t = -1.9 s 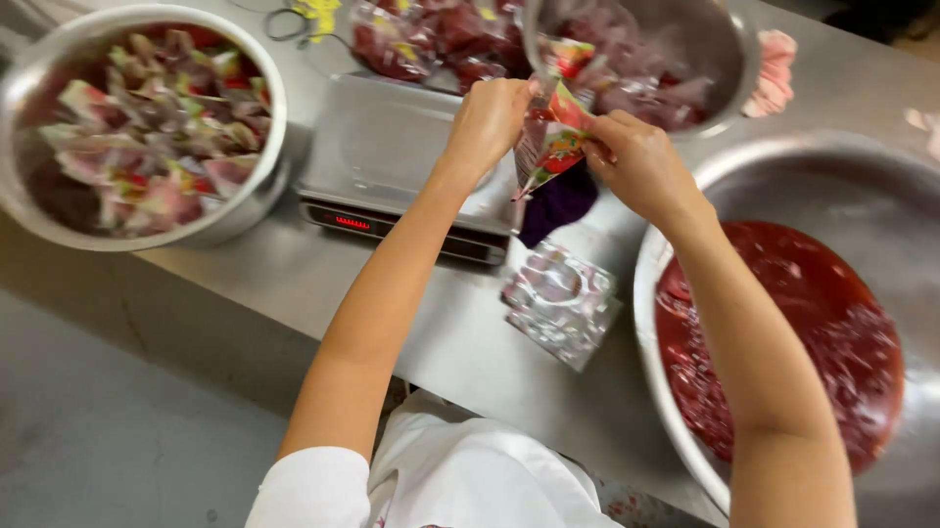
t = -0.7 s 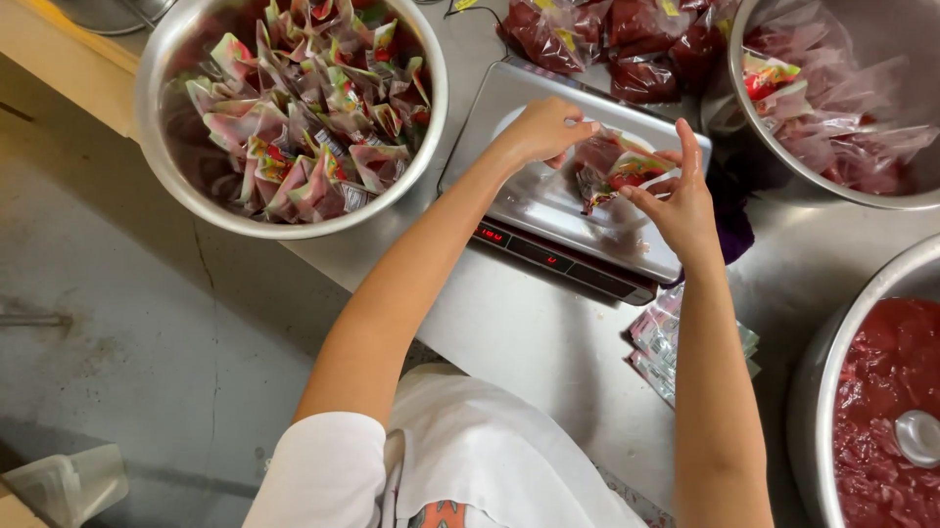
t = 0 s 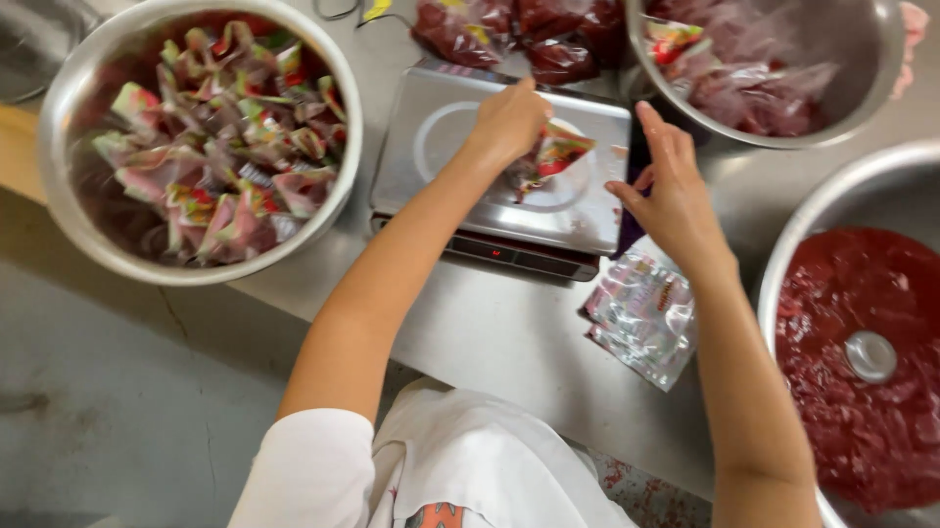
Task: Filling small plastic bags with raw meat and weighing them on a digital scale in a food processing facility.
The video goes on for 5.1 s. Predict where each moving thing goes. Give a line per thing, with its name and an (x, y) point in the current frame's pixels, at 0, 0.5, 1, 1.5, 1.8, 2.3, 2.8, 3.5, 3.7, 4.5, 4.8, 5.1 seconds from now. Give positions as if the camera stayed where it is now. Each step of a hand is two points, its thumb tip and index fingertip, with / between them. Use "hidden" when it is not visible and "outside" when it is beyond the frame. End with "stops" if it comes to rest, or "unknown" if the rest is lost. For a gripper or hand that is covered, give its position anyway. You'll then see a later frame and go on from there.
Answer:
printed plastic pouch of meat: (549, 155) (738, 147) outside (741, 166) (538, 158) (535, 158) (532, 159) (529, 161) (585, 130) outside outside (786, 35)
left hand: (530, 123)/(539, 129) (705, 100)/(724, 93) outside (708, 111)/(719, 115) (509, 121)/(528, 121) (519, 122)/(525, 125) (524, 127)/(528, 117) (533, 130)/(524, 134) (581, 96)/(580, 94) (750, 45)/(761, 46) (721, 27)/(726, 38) (735, 6)/(742, 18)
right hand: (616, 191)/(646, 109) outside (886, 346)/(896, 320) outside (919, 292)/(925, 279) (581, 161)/(601, 97) (552, 166)/(559, 91) (521, 166)/(525, 136) (586, 126)/(582, 115) outside outside (807, 38)/(801, 16)

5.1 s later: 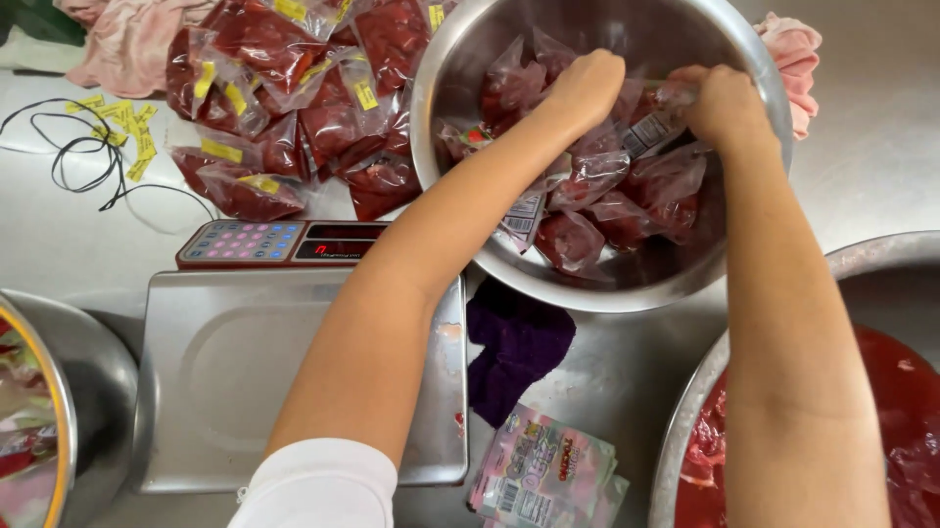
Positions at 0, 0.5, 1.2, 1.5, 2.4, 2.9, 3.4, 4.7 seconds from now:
printed plastic pouch of meat: (654, 120) (660, 141) (665, 112) stops
clear plastic bag of meat: (668, 191) (668, 191) (668, 191) (668, 191) (639, 213) (639, 202) (668, 182) hidden
clear plastic bag of meat: (570, 241) (570, 241) (570, 241) (567, 234) (578, 237) (584, 215) (575, 233) hidden
left hand: (589, 85)/(599, 99) (529, 75)/(531, 52) (563, 157)/(558, 158) (549, 181)/(541, 188) (591, 213)/(605, 200) (599, 166)/(596, 175) (582, 204)/(609, 168) (543, 498)/(552, 473)
right hand: (684, 109)/(673, 80) (656, 131)/(640, 121) (610, 142)/(619, 145) (622, 116)/(614, 118) (619, 217)/(627, 195) (630, 170)/(643, 173) (727, 151)/(720, 130) (591, 493)/(593, 472)

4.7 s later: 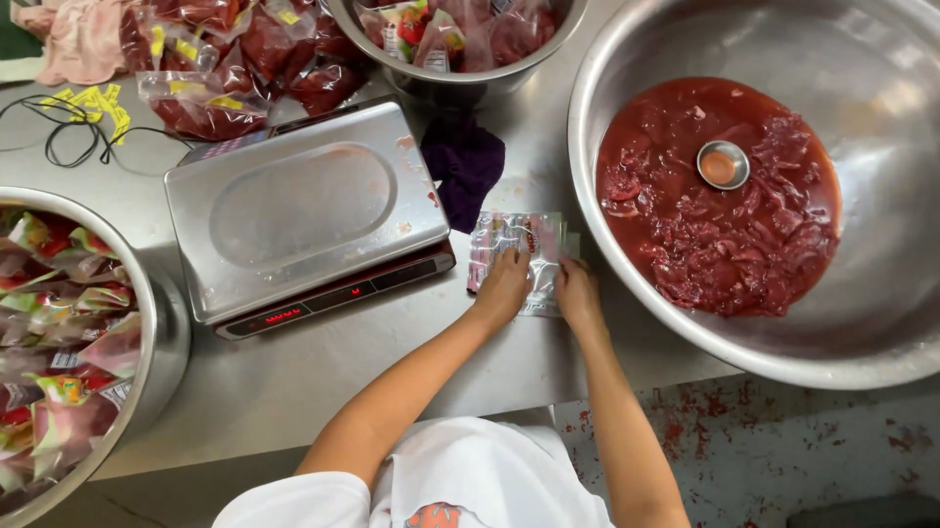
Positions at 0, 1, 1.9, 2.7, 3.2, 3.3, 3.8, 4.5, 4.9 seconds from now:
printed plastic pouch: (517, 255) (512, 256) (512, 252) (531, 194) (629, 171) (631, 167) (641, 157) (714, 123) (711, 133)
left hand: (527, 284)/(526, 262) (522, 272)/(521, 255) (515, 266)/(515, 260) (536, 191)/(538, 180) (671, 187)/(669, 163) (674, 187)/(671, 163) (680, 160)/(663, 143) (717, 106)/(706, 102) (711, 121)/(708, 121)
right hand: (561, 269)/(560, 260) (546, 268)/(559, 248) (519, 269)/(525, 275) (556, 205)/(552, 204) (672, 176)/(658, 178) (676, 174)/(662, 177) (690, 155)/(672, 153) (720, 119)/(724, 121) (715, 133)/(719, 132)

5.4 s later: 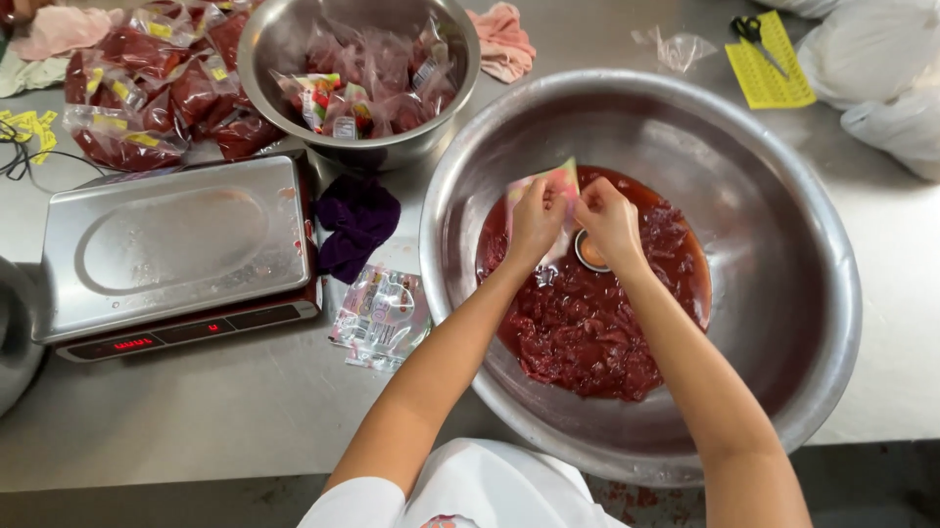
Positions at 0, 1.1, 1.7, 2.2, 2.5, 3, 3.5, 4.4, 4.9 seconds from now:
printed plastic pouch: (546, 208) (562, 210) (569, 216) (567, 217) (567, 222) (552, 240) (556, 233) (534, 202) (537, 206)
handful of raw meat: hidden (586, 339) (532, 384) (559, 363) (605, 284) (580, 210) (563, 225) hidden hidden
left hand: (563, 199)/(561, 190) (555, 199)/(560, 187) (555, 207)/(565, 199) (557, 205)/(568, 195) (562, 209)/(571, 198) (558, 208)/(567, 203) (557, 198)/(564, 197) (519, 175)/(521, 176) (523, 176)/(527, 175)
right hand: (573, 206)/(584, 209) (583, 332)/(587, 306) (541, 403)/(517, 370) (570, 376)/(552, 366) (596, 300)/(587, 286) (571, 231)/(575, 203) (566, 237)/(560, 234) (528, 300)/(519, 285) (544, 282)/(551, 278)

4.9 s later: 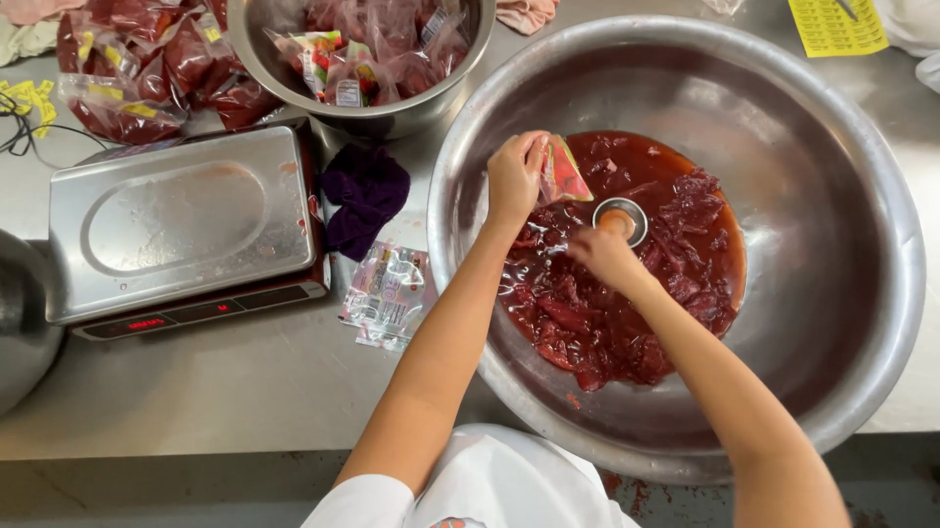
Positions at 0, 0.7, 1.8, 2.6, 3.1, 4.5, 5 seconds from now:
printed plastic pouch: (560, 173) (558, 172) (239, 149) (209, 226) (227, 219) (531, 202) (303, 143)
piece of raw meat: hidden hidden hidden (548, 222) (547, 244) (551, 192) hidden
left hand: (545, 139)/(549, 137) (545, 134)/(548, 133) (217, 120)/(227, 123) (249, 182)/(229, 170) (254, 165)/(240, 167) (547, 145)/(552, 161) (274, 103)/(297, 121)
right hand: (565, 254)/(572, 249) (555, 256)/(551, 247) (515, 237)/(501, 206) (557, 211)/(547, 208) (551, 244)/(553, 243) (546, 199)/(541, 179) (550, 189)/(535, 183)

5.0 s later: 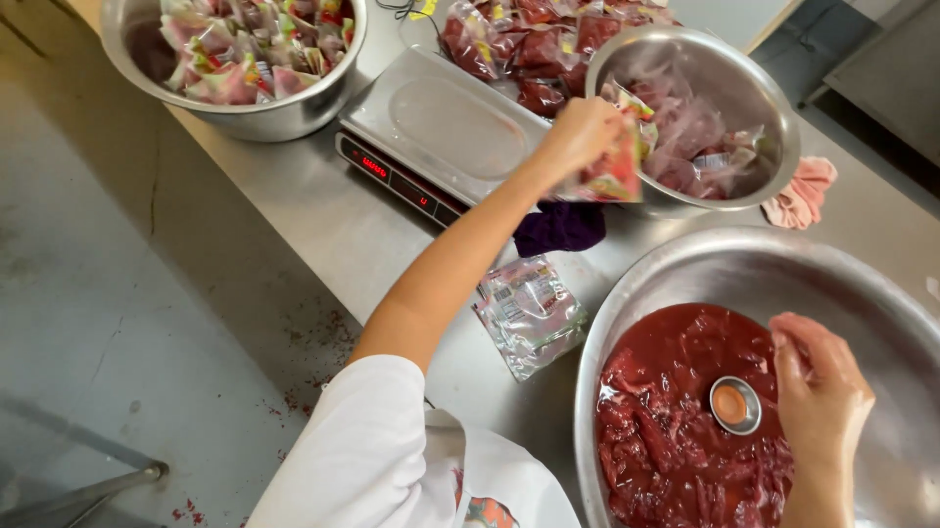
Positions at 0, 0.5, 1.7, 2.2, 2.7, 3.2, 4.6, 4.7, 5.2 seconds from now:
printed plastic pouch: (605, 161) (479, 160) (484, 163) (668, 227) (713, 344) (721, 347) (718, 319) (719, 316) (713, 322)
left hand: (619, 126)/(618, 146) (523, 149)/(526, 122) (535, 152)/(531, 138) (670, 191)/(685, 213) (743, 320)/(744, 331) (747, 320)/(745, 329) (736, 288)/(738, 286) stops
right hand: (782, 340)/(774, 326) (724, 349)/(714, 335) (688, 369)/(686, 347) (749, 295)/(736, 276) (710, 363)/(710, 361) (757, 352)/(750, 336) (760, 364)/(757, 348) (733, 383)/(724, 370) (736, 341)/(759, 334)

